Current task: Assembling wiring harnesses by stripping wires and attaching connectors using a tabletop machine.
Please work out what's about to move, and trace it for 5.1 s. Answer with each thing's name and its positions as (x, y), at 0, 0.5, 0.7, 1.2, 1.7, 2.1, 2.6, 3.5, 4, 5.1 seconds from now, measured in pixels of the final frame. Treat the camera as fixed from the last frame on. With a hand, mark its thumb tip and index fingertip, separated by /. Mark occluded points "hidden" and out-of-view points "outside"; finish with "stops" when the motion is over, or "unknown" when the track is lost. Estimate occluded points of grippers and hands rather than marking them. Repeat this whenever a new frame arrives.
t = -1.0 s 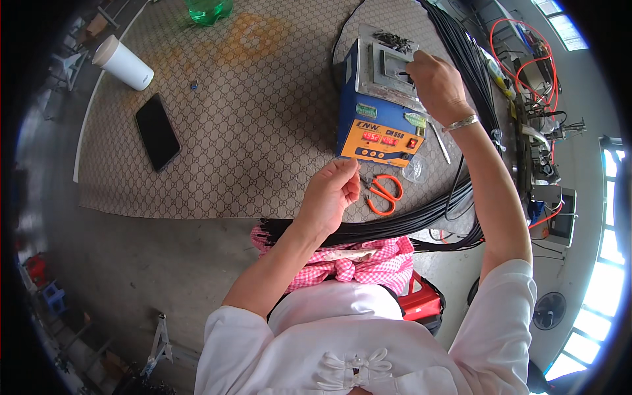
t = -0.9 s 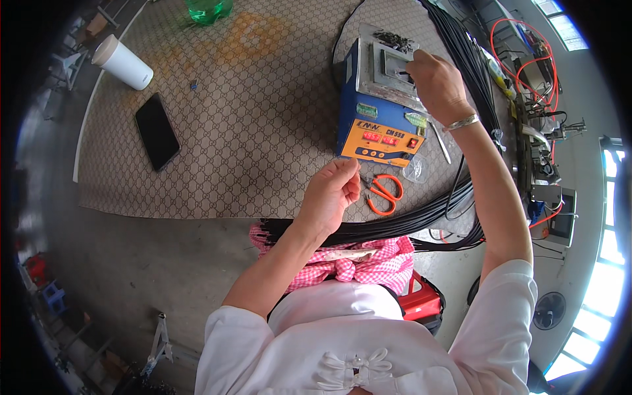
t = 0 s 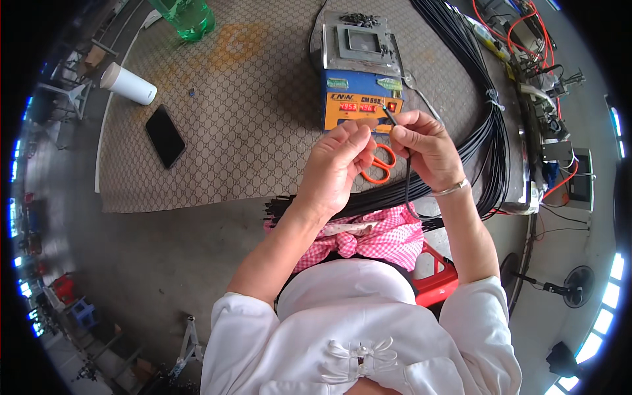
black cable with stripped end: (393, 119) (385, 144) (386, 145) (384, 130) (394, 53) (388, 51) (389, 59) (401, 132) (414, 158) (426, 202)
left hand: (362, 127)/(372, 124) (380, 142)/(385, 138) (361, 127)/(375, 136) (359, 119)/(371, 122) (342, 134)/(352, 135) (338, 135)/(348, 136) (343, 135)/(349, 137) (365, 108)/(382, 117) (395, 130)/(404, 140) (418, 190)/(422, 186)
right hand: (400, 127)/(398, 118) (393, 155)/(387, 150) (391, 155)/(390, 149) (390, 142)/(392, 133) (398, 54)/(399, 52) (393, 51)/(393, 50) (393, 65)/(394, 59) (411, 142)/(408, 140) (422, 167)/(419, 166) (427, 213)/(429, 208)

